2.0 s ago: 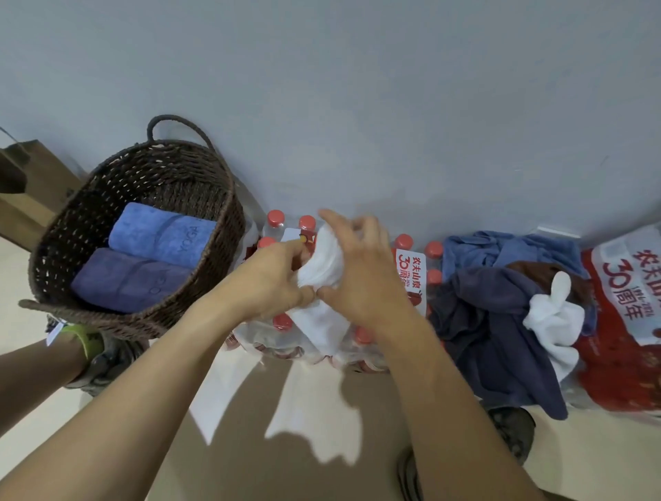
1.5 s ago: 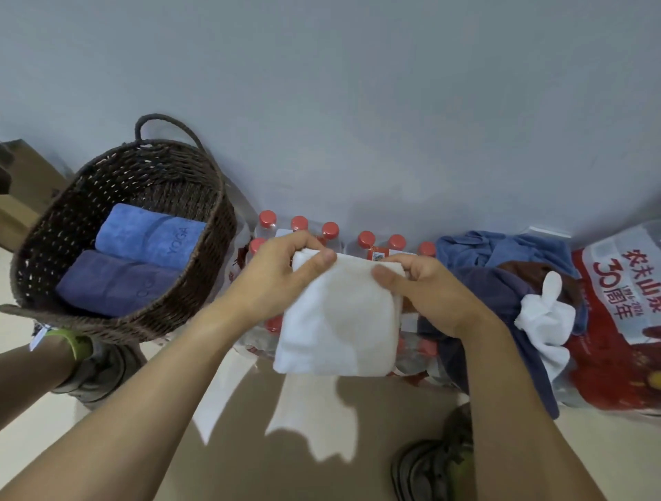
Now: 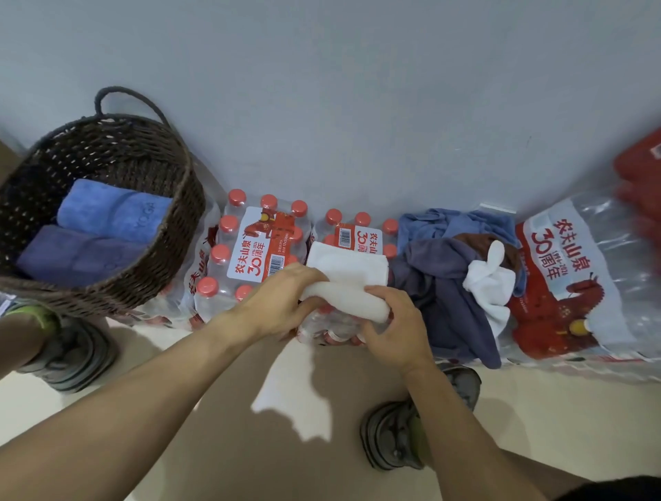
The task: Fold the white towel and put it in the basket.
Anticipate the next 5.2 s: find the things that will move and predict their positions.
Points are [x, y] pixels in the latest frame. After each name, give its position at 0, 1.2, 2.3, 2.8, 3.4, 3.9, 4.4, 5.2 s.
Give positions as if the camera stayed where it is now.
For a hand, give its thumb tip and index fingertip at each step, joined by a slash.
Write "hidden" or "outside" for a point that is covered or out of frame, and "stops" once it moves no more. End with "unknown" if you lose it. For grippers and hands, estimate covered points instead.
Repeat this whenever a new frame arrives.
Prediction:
folded white towel: [348, 279] [342, 289] [347, 298] [350, 282] [239, 174] [169, 159] [172, 183] [189, 190]
left hand: [320, 299]/[325, 285] [328, 265]/[314, 266] [349, 293]/[320, 285] [352, 262]/[339, 262] [166, 126]/[186, 114] [75, 125]/[94, 113] [76, 140]/[97, 127] [105, 167]/[125, 153]
right hand: [364, 322]/[366, 293] [372, 267]/[382, 272] [382, 301]/[395, 309] [385, 295]/[371, 289] [193, 180]/[204, 151] [126, 162]/[130, 140] [144, 178]/[150, 178] [163, 201]/[143, 162]

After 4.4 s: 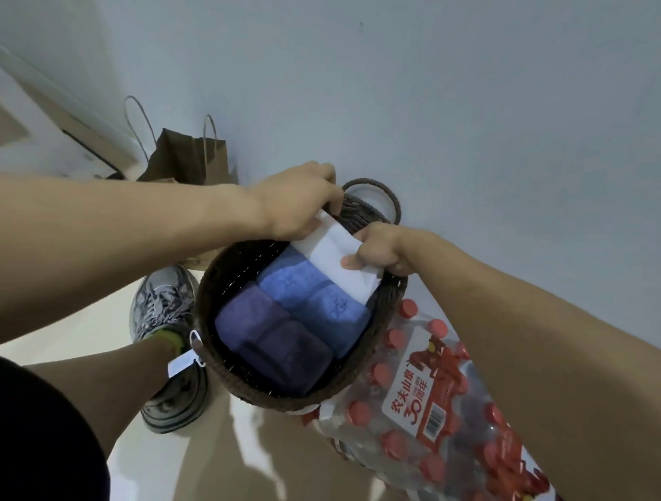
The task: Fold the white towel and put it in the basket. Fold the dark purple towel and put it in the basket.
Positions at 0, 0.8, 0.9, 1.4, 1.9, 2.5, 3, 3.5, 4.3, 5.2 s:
folded white towel: [335, 253] [344, 264] [344, 262] [312, 226] stops
dark purple towel: outside outside outside outside outside outside outside [490, 468] [497, 432] [464, 452]
left hand: [318, 217]/[336, 209] [318, 242]/[336, 232] [319, 241]/[336, 232] [613, 397]/[595, 390] outside outside outside outside/[646, 466] [621, 413]/[588, 418] outside/[657, 417]
right hand: [345, 266]/[347, 265] [351, 295]/[346, 245] [348, 291]/[343, 242] outside outside outside outside outside outside outside

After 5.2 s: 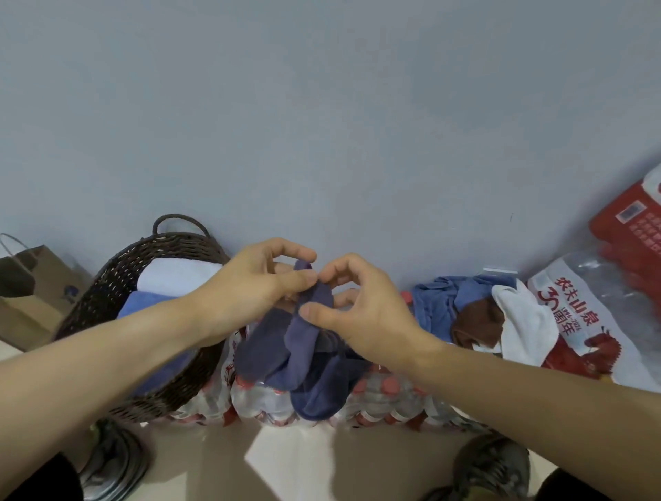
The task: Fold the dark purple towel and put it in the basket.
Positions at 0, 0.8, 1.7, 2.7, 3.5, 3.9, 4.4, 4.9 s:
dark purple towel: [305, 351] [320, 340] [321, 337] [336, 322] [335, 327] [351, 320] [347, 348] [344, 354]
left hand: [316, 275]/[317, 259] [313, 273]/[301, 283] [317, 254]/[309, 262] [321, 286]/[309, 304] [318, 317]/[316, 315] [288, 282]/[301, 296] [294, 286]/[274, 297] [276, 287]/[279, 286]
right hand: [302, 306]/[319, 280] [320, 280]/[332, 282] [322, 265]/[317, 267] [361, 225]/[380, 266] [364, 243]/[353, 251] [393, 260]/[389, 259] [396, 300]/[414, 319] [408, 311]/[407, 317]

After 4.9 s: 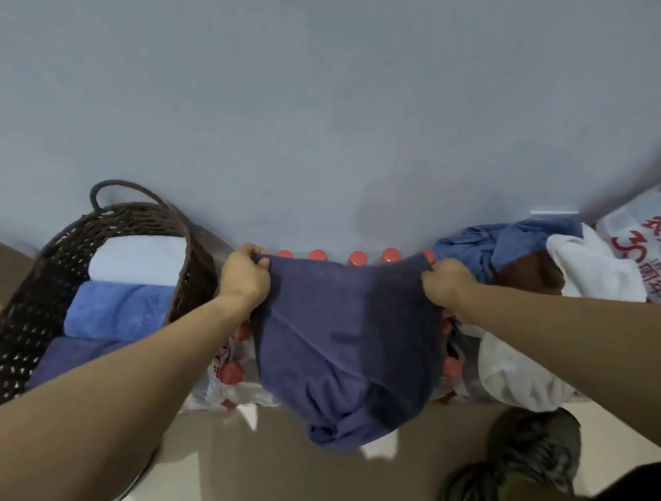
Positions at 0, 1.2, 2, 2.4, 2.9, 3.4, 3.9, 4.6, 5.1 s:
dark purple towel: [347, 341] [338, 335] [336, 332] [349, 318] [344, 311] [326, 337] [337, 311] [339, 319] [353, 307]
left hand: [262, 260]/[265, 257] [279, 347]/[261, 352] [258, 330]/[245, 337] [273, 322]/[259, 328] [293, 385]/[285, 399] [265, 483]/[246, 493] [292, 349]/[285, 299] [296, 340]/[280, 302] [348, 307]/[334, 262]
right hand: [429, 275]/[429, 282] [397, 326]/[400, 310] [396, 355]/[403, 319] [276, 308]/[273, 277] [280, 306]/[275, 260] [277, 299]/[268, 250] [275, 291]/[277, 252] [429, 268]/[437, 273] [420, 271]/[440, 274]

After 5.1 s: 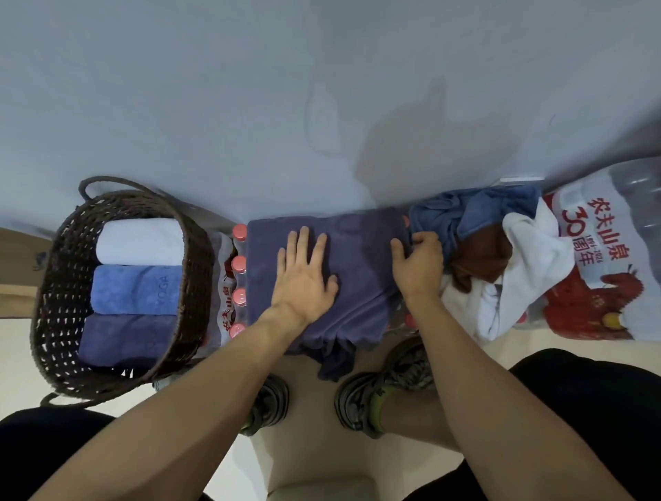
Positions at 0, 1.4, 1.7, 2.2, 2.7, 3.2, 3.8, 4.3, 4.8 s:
dark purple towel: [336, 274] [324, 284] [328, 295] [329, 296] [326, 299] [330, 301] [327, 288] [327, 306] [323, 316]
left hand: [331, 275]/[319, 235] [366, 313]/[368, 271] [310, 324]/[311, 315] [278, 358]/[265, 357] [256, 348]/[253, 356] [264, 311]/[227, 289] [278, 345]/[274, 358] [292, 332]/[288, 347] [331, 395]/[334, 345]
right hand: [395, 241]/[413, 241] [384, 357]/[391, 366] [396, 338]/[401, 353] [380, 360]/[390, 359] [398, 350]/[404, 360] [408, 286]/[427, 275] [383, 340]/[390, 315] [307, 386]/[326, 362] [330, 345]/[327, 349]

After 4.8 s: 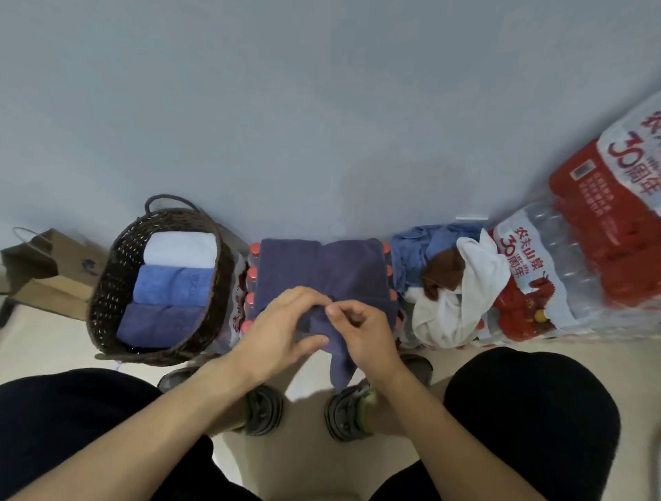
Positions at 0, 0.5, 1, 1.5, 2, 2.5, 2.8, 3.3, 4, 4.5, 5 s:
dark purple towel: [325, 284] [318, 282] [315, 284] [326, 301] [330, 287] [325, 288] [322, 289] [331, 293] [314, 303] [311, 300] [308, 302]
left hand: [329, 339]/[332, 302] [307, 286]/[304, 299] [320, 296]/[323, 303] [294, 275]/[294, 289] [279, 248]/[272, 263] [280, 312]/[258, 304] [286, 340]/[268, 332] [292, 331]/[280, 337] [284, 353]/[272, 354] [277, 362]/[270, 362] [276, 356]/[263, 342]
right hand: [329, 307]/[326, 312] [318, 321]/[318, 322] [323, 309]/[324, 318] [401, 336]/[417, 344] [393, 240]/[393, 235] [373, 308]/[383, 300] [378, 323]/[392, 322] [404, 343]/[412, 339] [282, 273]/[275, 258] [266, 240]/[278, 245] [272, 242]/[278, 246]

